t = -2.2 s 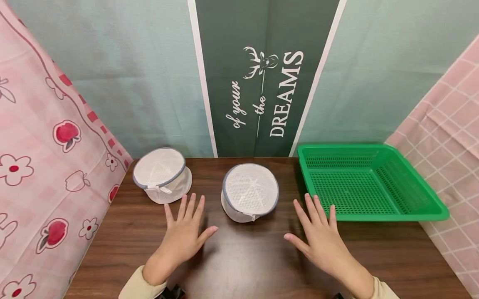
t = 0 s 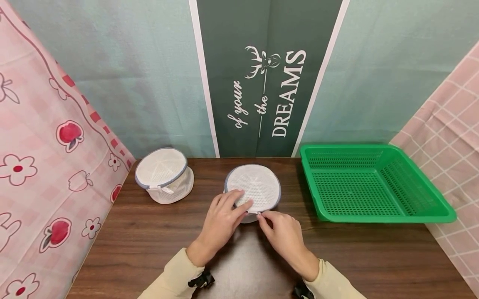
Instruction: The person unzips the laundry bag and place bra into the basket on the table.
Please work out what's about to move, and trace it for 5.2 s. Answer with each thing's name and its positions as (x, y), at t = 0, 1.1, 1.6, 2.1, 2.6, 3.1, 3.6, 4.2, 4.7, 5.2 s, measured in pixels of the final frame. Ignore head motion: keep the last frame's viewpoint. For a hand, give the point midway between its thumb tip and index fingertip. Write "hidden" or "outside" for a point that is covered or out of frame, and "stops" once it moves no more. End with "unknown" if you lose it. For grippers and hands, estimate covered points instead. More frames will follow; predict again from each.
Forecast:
left hand: (254, 210) (255, 210) (254, 210) (251, 212) (248, 213) (245, 214) (244, 215) (244, 218) (244, 219) (242, 213)
right hand: (264, 222) (269, 224) (271, 225) (274, 225) (281, 223) (286, 220) (290, 217) (293, 210) stops

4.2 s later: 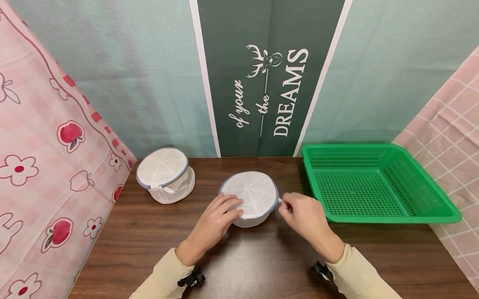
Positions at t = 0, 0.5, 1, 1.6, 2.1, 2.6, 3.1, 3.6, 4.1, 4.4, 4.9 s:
left hand: (245, 218) (245, 219) (243, 213) (248, 215) (250, 210) (257, 215) (259, 215) (260, 216) (259, 216) (258, 217) (255, 217)
right hand: (295, 210) (296, 206) (296, 208) (294, 212) (291, 215) (286, 221) (281, 226) (275, 226) (276, 228) (277, 229) (285, 225)

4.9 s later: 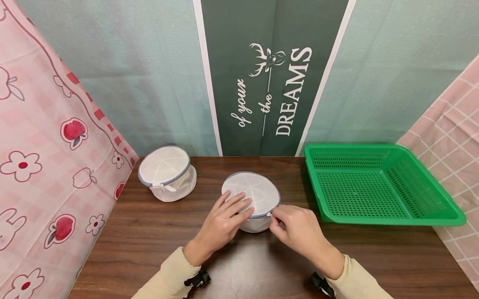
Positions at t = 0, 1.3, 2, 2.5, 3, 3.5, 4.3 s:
right hand: (286, 225) (300, 211) (300, 209) (300, 211) (299, 214) (293, 222) (282, 227)

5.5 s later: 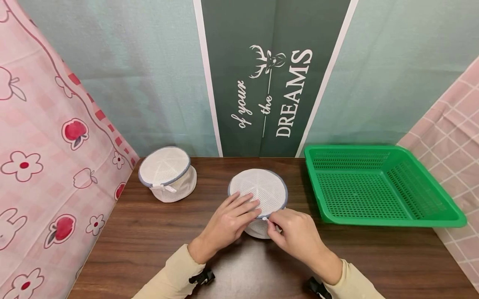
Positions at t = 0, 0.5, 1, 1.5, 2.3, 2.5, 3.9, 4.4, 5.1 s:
left hand: (262, 217) (263, 217) (262, 217) (260, 218) (260, 218) (260, 219) (255, 215) (252, 210) (261, 216)
right hand: (280, 229) (284, 228) (288, 226) (295, 221) (304, 213) (305, 211) (305, 211) (301, 217) (289, 225)

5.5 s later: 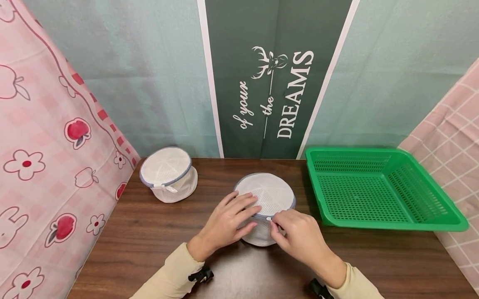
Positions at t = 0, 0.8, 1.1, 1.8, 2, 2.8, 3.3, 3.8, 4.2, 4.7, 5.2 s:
left hand: (263, 217) (264, 222) (264, 222) (261, 223) (259, 223) (257, 222) (256, 225) stops
right hand: (282, 229) (276, 233) (275, 233) (279, 232) (280, 233) (296, 227) (305, 220) (308, 215) (310, 211) stops

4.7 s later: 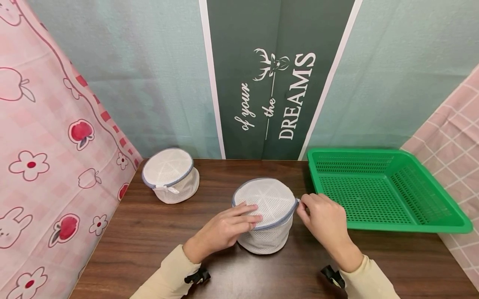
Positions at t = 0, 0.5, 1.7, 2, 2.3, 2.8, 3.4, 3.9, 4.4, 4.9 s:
left hand: (257, 232) (257, 229) (255, 230) (252, 226) (233, 199) (242, 209) stops
right hand: (312, 209) (313, 210) (276, 223) (276, 225) (277, 226) (276, 227) (267, 236) (266, 237) (266, 237) (266, 232)

